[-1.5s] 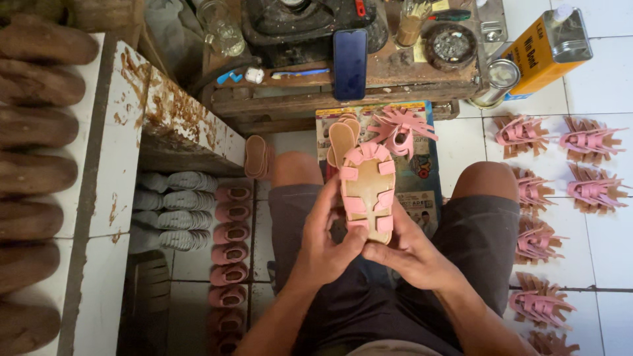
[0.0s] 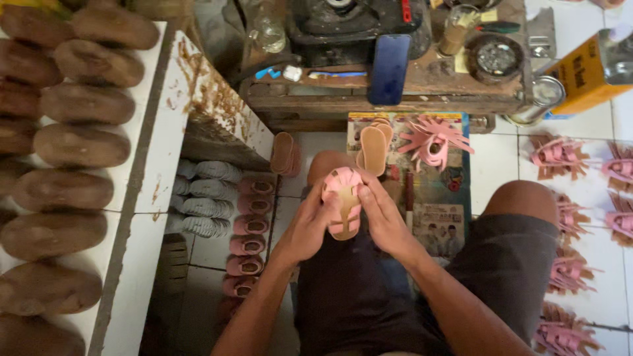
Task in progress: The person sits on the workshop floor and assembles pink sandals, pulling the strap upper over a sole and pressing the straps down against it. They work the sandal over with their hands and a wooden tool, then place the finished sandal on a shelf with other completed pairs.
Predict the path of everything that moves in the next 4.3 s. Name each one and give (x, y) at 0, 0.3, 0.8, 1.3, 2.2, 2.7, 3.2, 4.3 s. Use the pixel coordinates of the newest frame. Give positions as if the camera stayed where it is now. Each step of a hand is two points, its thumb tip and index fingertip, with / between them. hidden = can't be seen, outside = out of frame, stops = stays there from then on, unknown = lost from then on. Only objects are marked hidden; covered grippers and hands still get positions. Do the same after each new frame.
pink strapped sandal on a last: (343, 202) (335, 211) (345, 211) (343, 211) (400, 226) (411, 245) (376, 238) (389, 212)
reddish-brown tube-handled tool: (409, 196) (409, 196) (409, 196) (409, 196) (409, 196) (409, 196) (407, 195) (413, 256)
left hand: (332, 194)/(338, 177) (334, 201)/(337, 186) (348, 213)/(347, 190) (356, 226)/(337, 166) (431, 278)/(411, 184) (430, 291)/(423, 207) (385, 236)/(382, 188) (400, 191)/(399, 167)
right hand: (360, 187)/(347, 169) (350, 206)/(341, 180) (358, 209)/(351, 195) (379, 240)/(375, 195) (401, 269)/(412, 215) (399, 265)/(415, 215) (398, 208)/(413, 182) (429, 271)/(438, 242)

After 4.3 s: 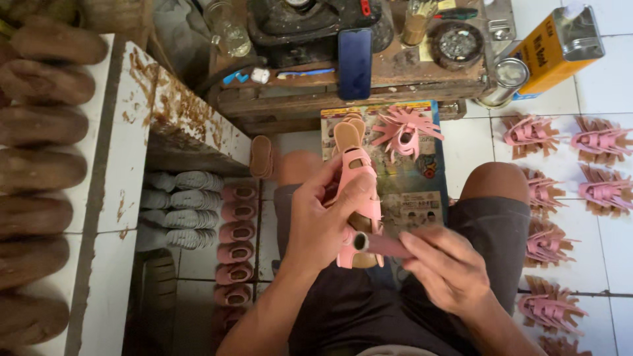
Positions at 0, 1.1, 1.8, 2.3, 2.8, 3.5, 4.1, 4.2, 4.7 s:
pink strapped sandal on a last: (358, 206) (370, 219) (381, 236) (373, 225) (379, 226) (356, 220) (326, 209) (325, 215) (317, 212)
reddish-brown tube-handled tool: (386, 246) (441, 223) (435, 242) (418, 243) (393, 255) (417, 216) (336, 225) (355, 212) (350, 206)
left hand: (365, 183)/(365, 159) (381, 202)/(374, 168) (407, 267)/(398, 184) (397, 267)/(385, 178) (396, 266)/(395, 190) (362, 250)/(359, 187) (330, 233)/(330, 190) (329, 231)/(328, 186) (326, 231)/(323, 187)
right hand: (403, 260)/(407, 230) (444, 243)/(445, 217) (437, 244)/(438, 217) (424, 248)/(427, 221) (418, 249)/(420, 226) (427, 228)/(424, 204) (352, 229)/(347, 209) (364, 220)/(357, 199) (362, 216)/(355, 195)

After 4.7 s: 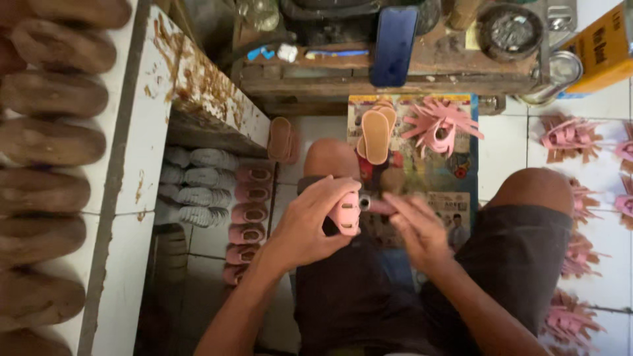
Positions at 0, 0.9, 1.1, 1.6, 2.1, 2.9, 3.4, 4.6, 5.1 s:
pink strapped sandal on a last: (345, 211) (359, 226) (415, 240) (378, 215) (385, 207) (386, 207) (395, 209) (393, 222) (412, 239)
reddish-brown tube-handled tool: (379, 206) (393, 203) (400, 174) (443, 201) (437, 231) (440, 243) (453, 274) (457, 231) (437, 261)
left hand: (352, 230)/(354, 185) (364, 244)/(373, 197) (429, 278)/(431, 224) (366, 190)/(378, 177) (380, 172)/(393, 167) (382, 171)/(401, 164) (388, 172)/(404, 160) (387, 202)/(397, 155) (418, 231)/(428, 166)
right hand: (390, 217)/(385, 194) (399, 219)/(393, 202) (377, 226)/(379, 198) (444, 220)/(443, 197) (448, 245)/(446, 221) (449, 246)/(450, 224) (460, 272)/(464, 239) (459, 243)/(457, 219) (459, 255)/(462, 226)

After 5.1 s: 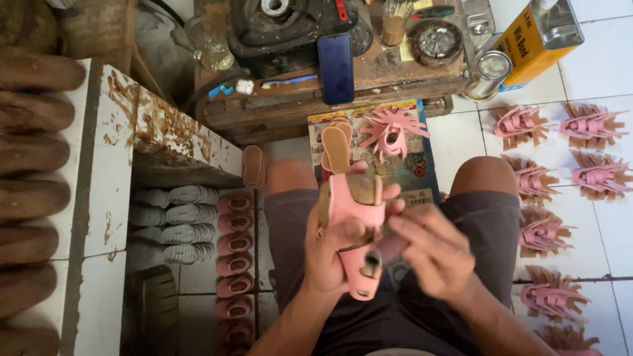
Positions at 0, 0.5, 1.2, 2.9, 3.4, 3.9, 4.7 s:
pink strapped sandal on a last: (354, 232) (348, 246) (333, 250) (213, 253) hidden hidden hidden
reddish-brown tube-handled tool: (387, 250) (417, 206) (386, 179) hidden hidden hidden (372, 191)
left hand: (353, 223)/(362, 166) (348, 234)/(345, 180) (298, 229)/(308, 195) (201, 262)/(205, 246) outside outside (239, 215)/(223, 204)
right hand: (405, 241)/(402, 215) (427, 215)/(424, 191) (399, 193)/(392, 189) (389, 192)/(401, 187) unknown

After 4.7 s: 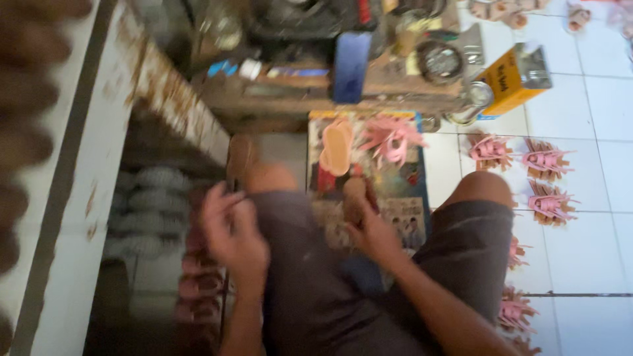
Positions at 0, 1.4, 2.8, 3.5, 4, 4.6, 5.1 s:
wooden shoe last: (355, 196) (412, 177) (455, 218) (486, 270) (451, 208) (414, 191) (419, 178)
tan sole with pink edge: (336, 150) (359, 176) (396, 191) (430, 255) (395, 184) (373, 176) (387, 189)
left hand: (242, 202)/(225, 188) (395, 219)/(359, 180) (443, 276)/(402, 195) (449, 323)/(427, 239) (448, 268)/(398, 185) (413, 239)/(372, 179) (408, 241)/(397, 182)
right hand: (340, 221)/(356, 186) (396, 228)/(405, 204) (420, 264)/(442, 236) (468, 277)/(415, 264) (425, 267)/(445, 236) (406, 256)/(416, 221) (395, 141)/(395, 132)

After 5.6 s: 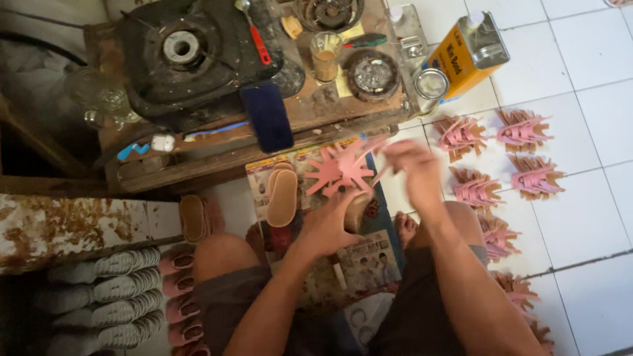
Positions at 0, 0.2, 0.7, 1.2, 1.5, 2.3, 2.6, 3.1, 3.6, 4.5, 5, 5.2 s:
wooden shoe last: (358, 213) (357, 211) (327, 222) (372, 306) (367, 304) (312, 287) (310, 269) hidden hidden outside (327, 321) (341, 325)
pink fan-shaped strap upper: (368, 153) (498, 156) (421, 263) (411, 324) (408, 329) (426, 300) (339, 325) (338, 308) (351, 315) outside (293, 295) (298, 296)
left hand: (362, 243)/(360, 192) (361, 242)/(357, 189) (334, 237)/(295, 193) outside/(342, 270) outside/(340, 268) (325, 306)/(287, 250) (361, 292)/(342, 248) (364, 328)/(363, 270) (380, 347)/(378, 259) outside/(366, 335) (311, 317)/(313, 288) (328, 316)/(318, 279)
right hand: (398, 151)/(386, 149) (534, 141)/(526, 142) (397, 273)/(403, 246) (384, 325)/(411, 301) (389, 331)/(408, 303) (440, 287)/(437, 278) (373, 343)/(375, 329) (358, 343)/(374, 341) (383, 325)/(379, 318) outside/(370, 339) (366, 350)/(375, 316) (338, 353)/(356, 313)

